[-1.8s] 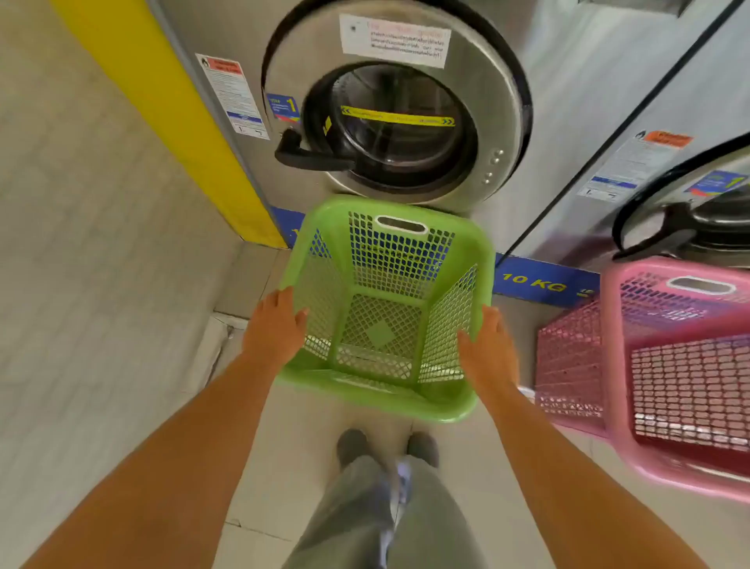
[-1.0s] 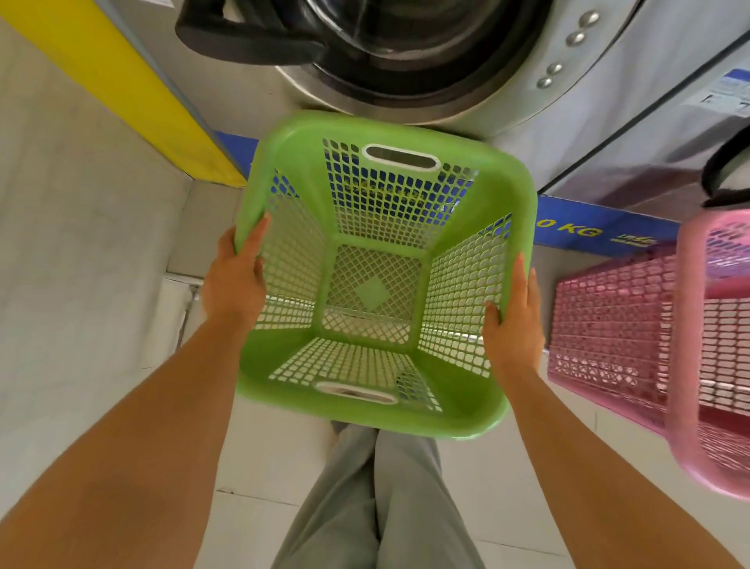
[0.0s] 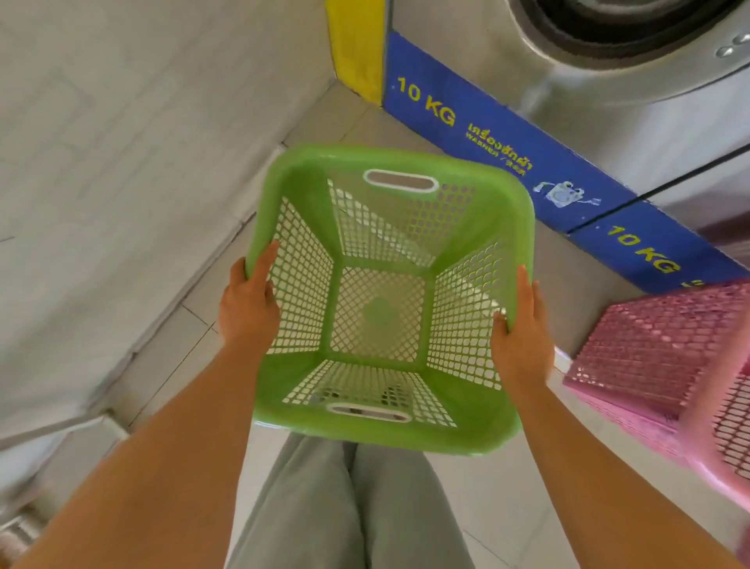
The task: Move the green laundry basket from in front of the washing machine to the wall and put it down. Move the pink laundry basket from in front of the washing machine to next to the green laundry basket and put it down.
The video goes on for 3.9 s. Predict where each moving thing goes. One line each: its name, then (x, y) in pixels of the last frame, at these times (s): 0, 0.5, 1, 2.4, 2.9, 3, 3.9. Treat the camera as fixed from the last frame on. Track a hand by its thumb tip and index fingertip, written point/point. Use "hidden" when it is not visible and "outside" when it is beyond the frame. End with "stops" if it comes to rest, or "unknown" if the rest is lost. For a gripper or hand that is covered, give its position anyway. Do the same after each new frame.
green laundry basket: (387, 303) (290, 361) (269, 371) (240, 348) stops
pink laundry basket: (674, 375) (674, 375) (674, 375) (674, 375) (674, 375) (674, 375) (730, 388)
left hand: (267, 286)/(273, 243) (161, 385)/(159, 347) (154, 428)/(146, 381) (596, 529)/(583, 477) (738, 417)/(725, 373) outside/(742, 368) (737, 360)/outside
right hand: (499, 317)/(522, 269) (370, 360)/(375, 320) (333, 377)/(329, 337) outside outside outside outside

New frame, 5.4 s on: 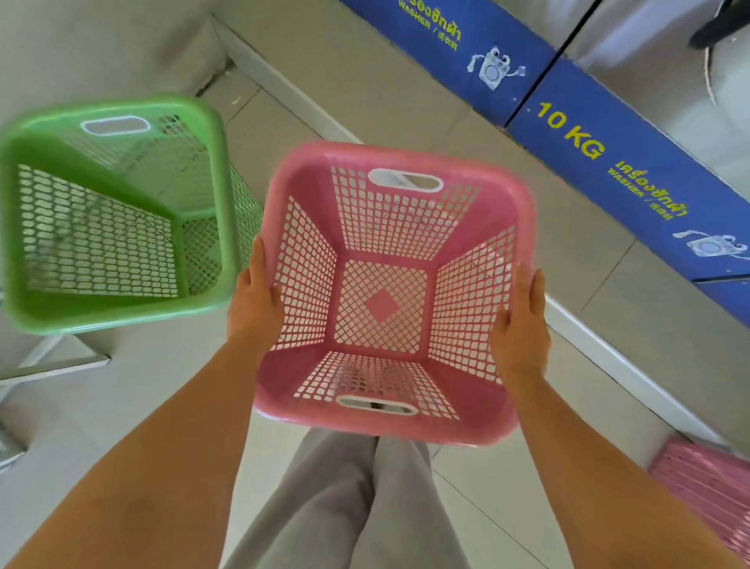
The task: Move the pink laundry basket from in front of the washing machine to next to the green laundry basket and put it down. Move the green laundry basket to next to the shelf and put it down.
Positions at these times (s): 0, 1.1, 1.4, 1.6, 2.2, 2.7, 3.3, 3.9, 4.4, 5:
green laundry basket: (127, 217) (127, 217) (127, 217) (127, 217) (185, 229) (174, 247) (94, 374) outside outside outside
left hand: (275, 286)/(257, 236) (269, 294)/(252, 266) (174, 291)/(157, 271) (98, 280)/(81, 262) (31, 249)/outside (2, 276)/outside outside outside outside outside
right hand: (505, 310)/(528, 264) (429, 303)/(439, 268) (331, 279)/(337, 246) (251, 258)/(260, 225) (212, 217)/(218, 173) (207, 231)/(197, 181) (111, 353)/(48, 292) outside outside outside

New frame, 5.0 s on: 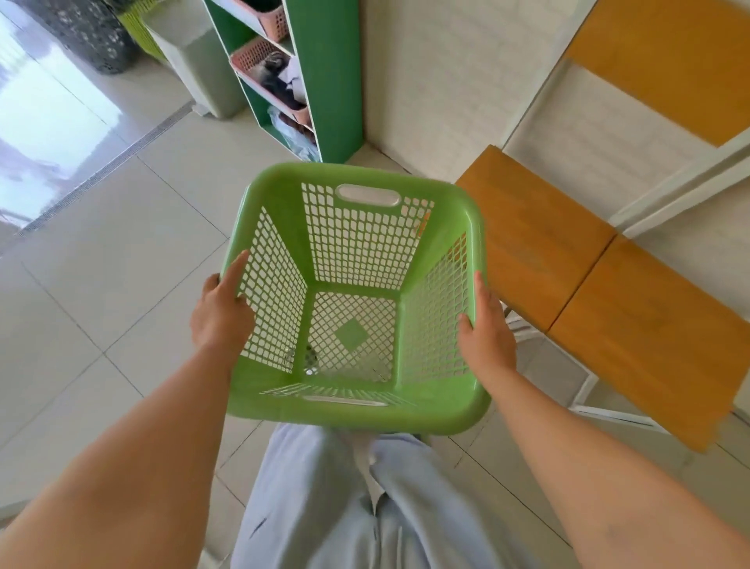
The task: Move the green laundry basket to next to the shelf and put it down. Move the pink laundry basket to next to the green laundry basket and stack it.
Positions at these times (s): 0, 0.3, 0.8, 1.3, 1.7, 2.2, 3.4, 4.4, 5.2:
green laundry basket: (357, 303) (327, 213) (353, 140) (378, 134) (385, 137) stops
left hand: (235, 300)/(243, 249) (217, 189)/(235, 148) (270, 98)/(292, 66) (317, 100)/(336, 79) (330, 106)/(347, 84) (335, 119)/(340, 97) (492, 304)/(509, 296) outside outside
right hand: (464, 315)/(482, 271) (416, 245)/(440, 205) (417, 184)/(442, 151) (425, 175)/(449, 152) (425, 173)/(447, 153) (407, 173)/(429, 159) (482, 465)/(508, 486) outside outside

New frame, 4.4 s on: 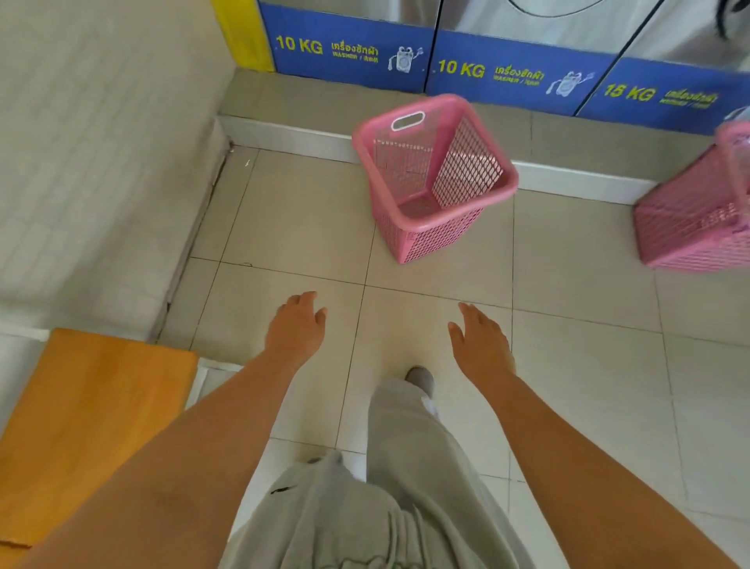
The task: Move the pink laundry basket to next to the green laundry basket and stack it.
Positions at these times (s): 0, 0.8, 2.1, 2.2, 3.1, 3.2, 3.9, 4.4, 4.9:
pink laundry basket: (431, 176) (431, 176) (429, 167) (428, 164) (369, 190) (364, 210) (367, 486) outside outside
left hand: (321, 306)/(311, 291) (385, 154)/(370, 150) (384, 175)/(374, 155) (380, 172)/(372, 157) (341, 256)/(314, 241) (345, 285)/(315, 273) outside outside outside
right hand: (453, 322)/(463, 301) (490, 153)/(494, 145) (489, 138)/(482, 113) (490, 131)/(483, 104) (404, 105)/(375, 77) (392, 117)/(360, 92) (333, 365)/(284, 378) outside outside

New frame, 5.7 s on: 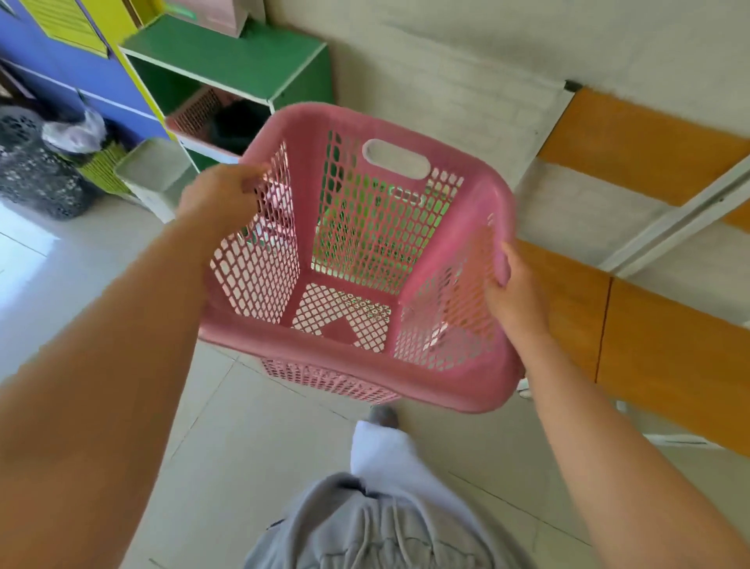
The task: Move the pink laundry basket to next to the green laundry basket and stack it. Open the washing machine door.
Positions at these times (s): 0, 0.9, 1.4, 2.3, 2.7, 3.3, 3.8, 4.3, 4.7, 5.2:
pink laundry basket: (363, 264) (355, 172) (390, 179) (386, 229) (401, 222) (401, 222) (401, 222) hidden hidden hidden
left hand: (244, 199)/(267, 168) (217, 103)/(235, 69) (309, 126)/(322, 105) (339, 217)/(346, 200) (354, 204)/(356, 192) (464, 258)/(474, 251) (646, 415)/(652, 407) outside outside outside
right hand: (490, 275)/(506, 236) (451, 228)/(486, 182) (465, 206)/(486, 171) (423, 255)/(440, 245) (421, 251)/(441, 244) (522, 390)/(549, 395) outside outside outside outside

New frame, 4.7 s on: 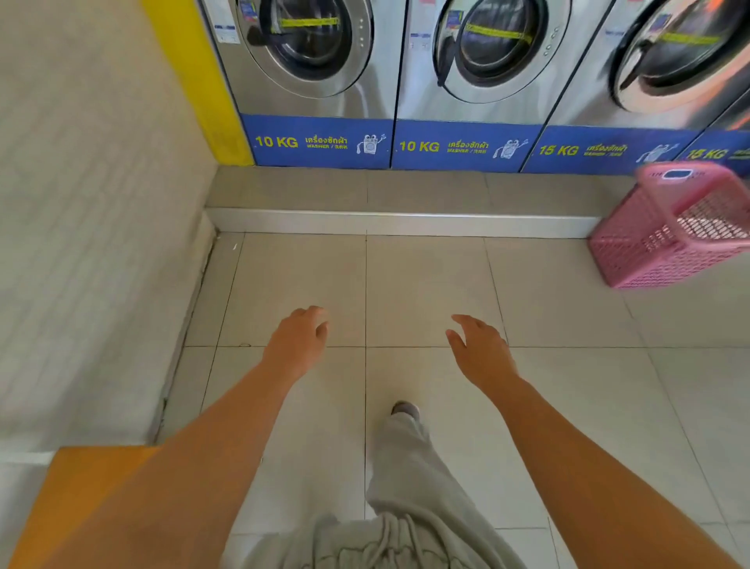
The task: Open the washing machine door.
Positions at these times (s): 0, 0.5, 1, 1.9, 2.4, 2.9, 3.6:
round washing machine door: (499, 39) (499, 39) (499, 39) (499, 39) (504, 50) (511, 69) (556, 93)
left hand: (323, 323)/(322, 312) (379, 181)/(376, 180) (408, 74)/(405, 74) (467, 0)/outside (466, 5)/outside (485, 3)/(483, 4) (554, 23)/(565, 5)
right hand: (451, 331)/(455, 317) (471, 173)/(474, 171) (474, 86)/(478, 85) outside outside outside (590, 1)/outside

